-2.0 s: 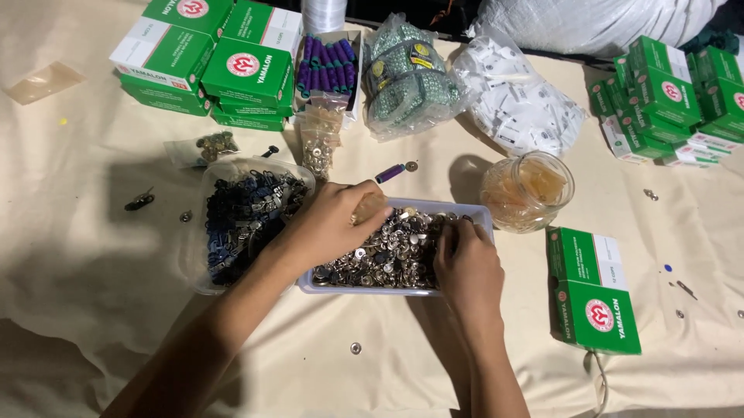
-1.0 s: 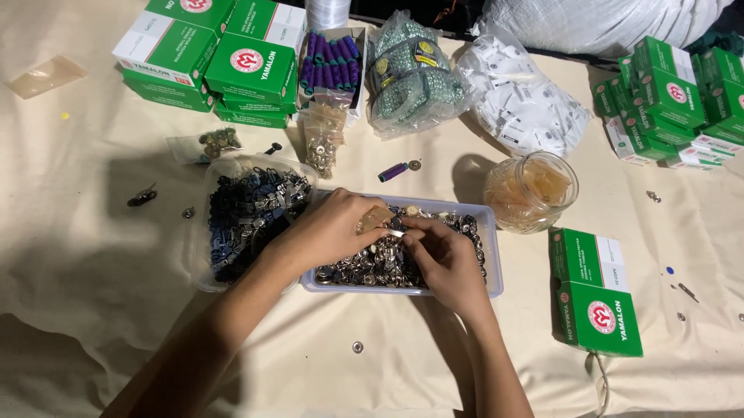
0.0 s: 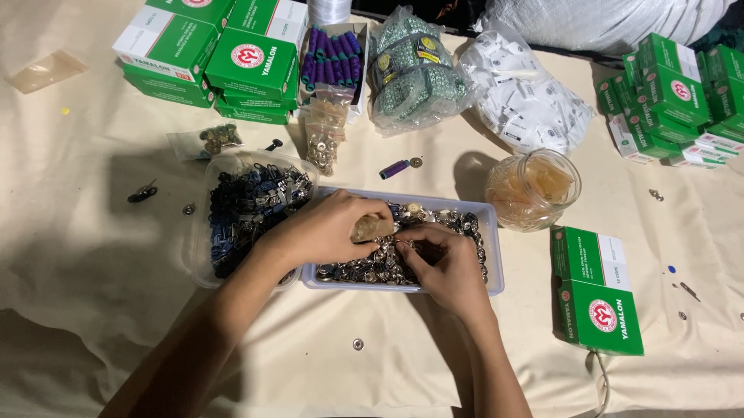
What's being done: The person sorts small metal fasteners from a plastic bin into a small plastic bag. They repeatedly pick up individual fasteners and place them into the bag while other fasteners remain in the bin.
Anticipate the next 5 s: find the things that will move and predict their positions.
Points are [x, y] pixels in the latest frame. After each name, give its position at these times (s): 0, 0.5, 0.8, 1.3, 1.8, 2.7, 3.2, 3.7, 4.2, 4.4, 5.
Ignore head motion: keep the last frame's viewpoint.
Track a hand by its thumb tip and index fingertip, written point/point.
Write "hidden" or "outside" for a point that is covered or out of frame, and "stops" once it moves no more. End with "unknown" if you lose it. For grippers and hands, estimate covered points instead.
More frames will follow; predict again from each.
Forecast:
small clear plastic bag of fasteners: [372, 228] [375, 210] [380, 214] [378, 214] [377, 211] [385, 234] [382, 214] [357, 184] [351, 183] [359, 191] [372, 233]
left hand: [376, 246]/[388, 217] [386, 222]/[396, 209] [398, 232]/[402, 213] [398, 231]/[409, 218] [399, 228]/[410, 211] [394, 249]/[416, 206] [398, 221]/[403, 208] [384, 178]/[392, 172] [374, 174]/[388, 180] [382, 186]/[389, 191] [376, 241]/[373, 243]
right hand: [401, 246]/[394, 235] [406, 243]/[409, 236] [401, 250]/[398, 224] [404, 244]/[405, 234] [405, 244]/[407, 237] [408, 242]/[408, 236] [435, 222]/[428, 215] [391, 256]/[388, 232] [414, 233]/[405, 220] [395, 245]/[379, 227] [400, 245]/[397, 237]

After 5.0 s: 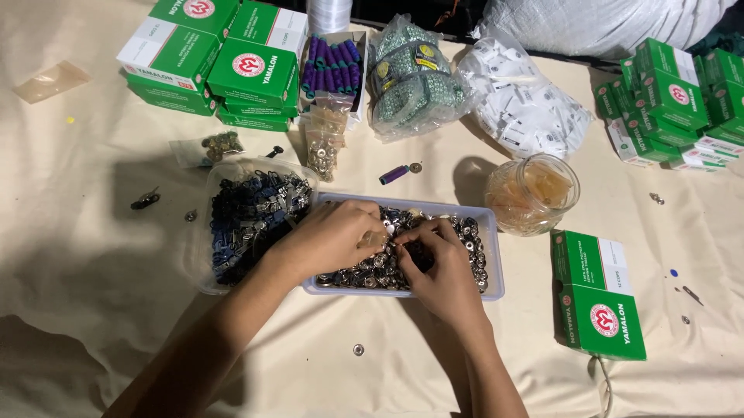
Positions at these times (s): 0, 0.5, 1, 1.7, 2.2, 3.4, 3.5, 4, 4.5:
small clear plastic bag of fasteners: [372, 238] [375, 225] [382, 242] [370, 224] [372, 241] [387, 233] [384, 214] [370, 181] [387, 220]
small silver snap fastener: hidden [408, 231] [388, 243] hidden hidden hidden hidden hidden hidden
left hand: [376, 246]/[374, 247] [398, 236]/[400, 225] [390, 256]/[403, 230] [384, 223]/[393, 217] [384, 257]/[386, 244] [408, 268]/[416, 219] [407, 232]/[410, 198] [371, 195]/[378, 153] [399, 236]/[407, 208]
right hand: [401, 249]/[398, 242] [410, 236]/[410, 234] [401, 245]/[405, 240] [400, 250]/[397, 240] [410, 244]/[405, 235] [415, 242]/[407, 227] [429, 229]/[424, 213] [395, 242]/[395, 234] [422, 235]/[427, 233]

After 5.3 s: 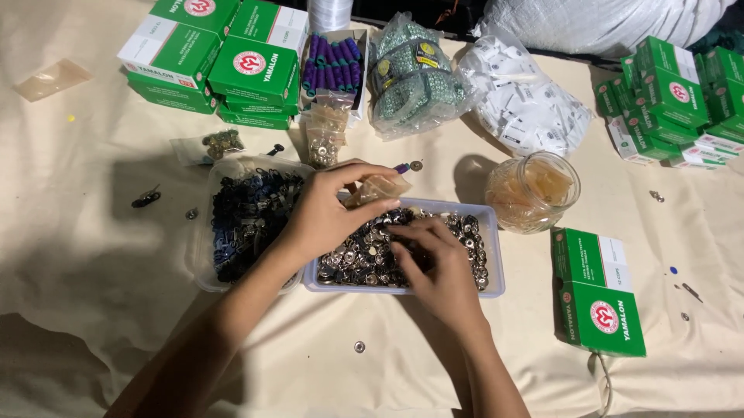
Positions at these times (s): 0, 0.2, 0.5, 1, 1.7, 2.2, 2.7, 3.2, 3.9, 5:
small clear plastic bag of fasteners: [378, 189] [370, 184] [375, 190] [381, 207] [386, 208] [388, 229] [389, 234] [377, 198] [378, 231] [379, 227]
left hand: [396, 202]/[398, 172] [386, 187]/[395, 174] [389, 194]/[394, 183] [387, 217]/[394, 196] [392, 226]/[400, 199] [401, 247]/[408, 216] [402, 257]/[411, 225] [392, 212]/[395, 188] [373, 233]/[379, 233] [398, 232]/[402, 224]
right hand: [393, 244]/[392, 229] [389, 250]/[382, 231] [385, 252]/[382, 240] [389, 252]/[380, 237] [390, 249]/[389, 233] [432, 227]/[423, 216] [412, 235]/[409, 227] [412, 240]/[403, 228] [406, 249]/[403, 236] [416, 235]/[415, 221]

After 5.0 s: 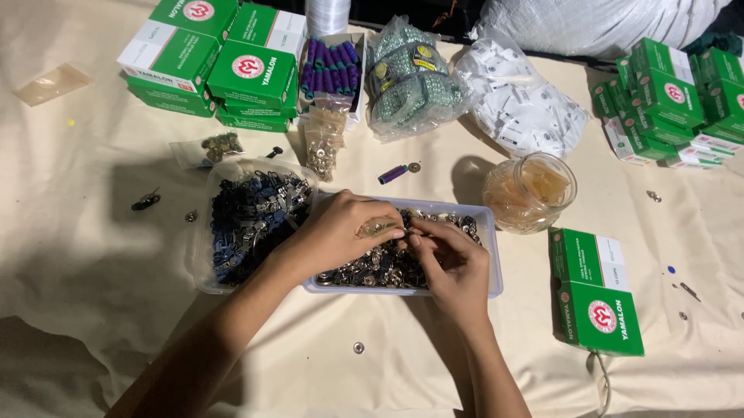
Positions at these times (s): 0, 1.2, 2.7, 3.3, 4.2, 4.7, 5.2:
small clear plastic bag of fasteners: [378, 228] [385, 235] [370, 203] [380, 202] [373, 222] hidden hidden
left hand: [396, 232]/[401, 224] [402, 252]/[409, 219] [388, 220]/[382, 198] [392, 213]/[398, 204] [380, 232]/[387, 214] [379, 206]/[390, 205] [395, 213]/[422, 193]
right hand: [414, 236]/[413, 222] [415, 237]/[415, 232] [390, 250]/[393, 230] [395, 252]/[392, 239] [408, 244]/[404, 226] [418, 240]/[419, 221] [408, 235]/[412, 215]

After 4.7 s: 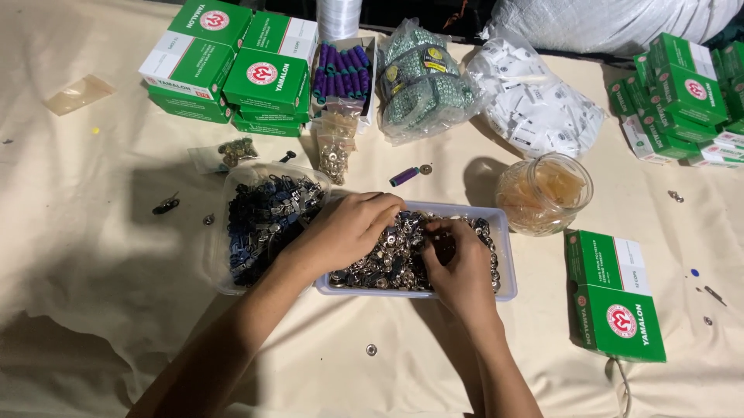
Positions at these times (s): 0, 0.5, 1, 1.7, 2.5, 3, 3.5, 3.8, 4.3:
small translucent plastic bag: hidden hidden hidden hidden [564, 190] [592, 188] [422, 278] [416, 275] [414, 263]
left hand: [390, 209]/[402, 208] [407, 216]/[433, 196] [421, 251]/[444, 203] [297, 209]/[290, 203] [332, 236]/[334, 228] [442, 263]/[444, 259] [407, 284]/[412, 289] [394, 269]/[398, 270] [392, 242]/[403, 240]
right hand: [430, 242]/[430, 224] [420, 238]/[424, 219] [420, 246]/[419, 236] [339, 174]/[342, 168] [583, 199]/[586, 186] [618, 191]/[622, 186] [451, 291]/[454, 282] [448, 299]/[452, 296] [444, 287]/[457, 274]

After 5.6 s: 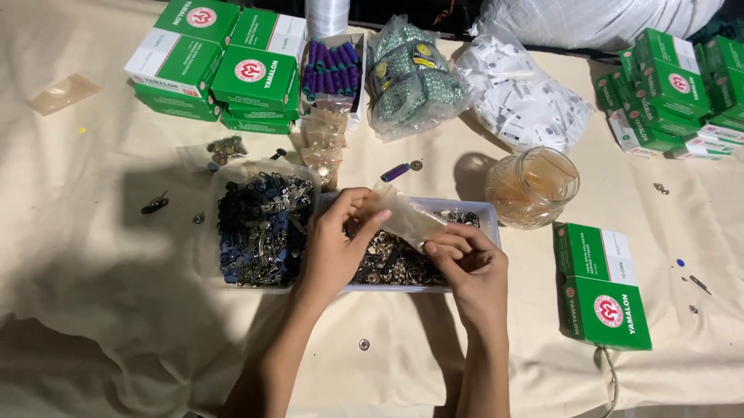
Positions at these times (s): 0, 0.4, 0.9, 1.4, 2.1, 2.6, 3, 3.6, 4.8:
small translucent plastic bag: [407, 218] [400, 246] [391, 254] [416, 230] [395, 238] [378, 220] [378, 223] [380, 223] [377, 215]
left hand: [381, 210]/[375, 197] [393, 217]/[401, 214] [397, 228]/[412, 228] [399, 232]/[413, 221] [417, 261]/[421, 211] [397, 228]/[391, 186] [396, 226]/[397, 193] [397, 228]/[395, 196] [389, 216]/[389, 185]
right hand: [429, 247]/[442, 228] [450, 226]/[422, 212] [418, 244]/[418, 242] [427, 237]/[430, 237] [421, 238]/[418, 228] [398, 241]/[399, 233] [405, 231]/[401, 224] [418, 225]/[416, 220] [436, 221]/[433, 215]

